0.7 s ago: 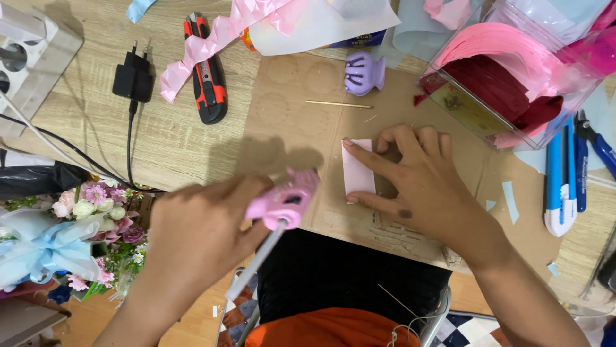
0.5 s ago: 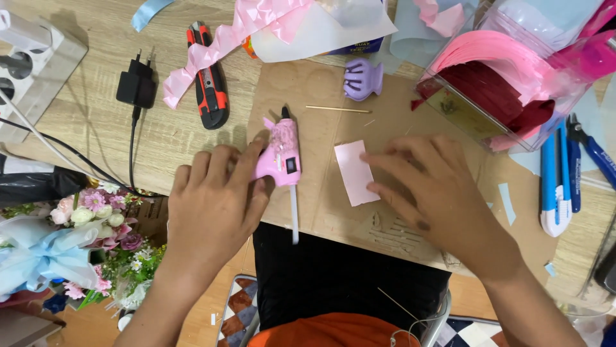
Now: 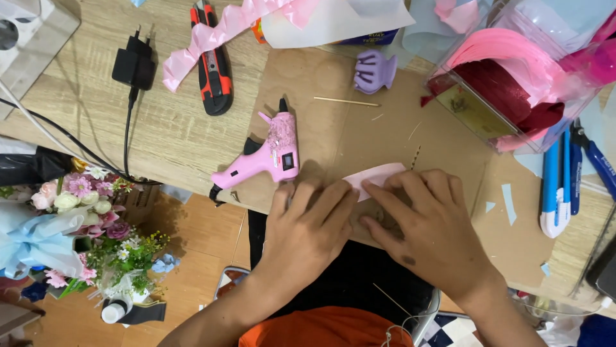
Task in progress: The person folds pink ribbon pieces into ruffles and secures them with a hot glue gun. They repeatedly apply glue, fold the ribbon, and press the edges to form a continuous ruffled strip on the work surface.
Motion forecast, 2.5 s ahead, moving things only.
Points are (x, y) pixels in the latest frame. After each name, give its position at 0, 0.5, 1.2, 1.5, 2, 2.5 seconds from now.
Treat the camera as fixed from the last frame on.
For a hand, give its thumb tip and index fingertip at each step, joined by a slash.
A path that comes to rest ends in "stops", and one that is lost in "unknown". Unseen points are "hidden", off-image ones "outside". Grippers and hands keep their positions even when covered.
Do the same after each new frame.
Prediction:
small pink ribbon piece: (372, 180) (373, 174) (375, 170) (376, 169) (378, 169) (380, 192)
left hand: (347, 209)/(353, 191) (357, 190)/(348, 195) (344, 170)/(342, 178) (347, 170)/(345, 172) (354, 172)/(348, 174) (352, 179)/(349, 189)
right hand: (365, 220)/(365, 188) (366, 203)/(369, 201) (369, 182)/(381, 191) (366, 178)/(379, 191) (371, 181)/(367, 180) (409, 208)/(388, 191)

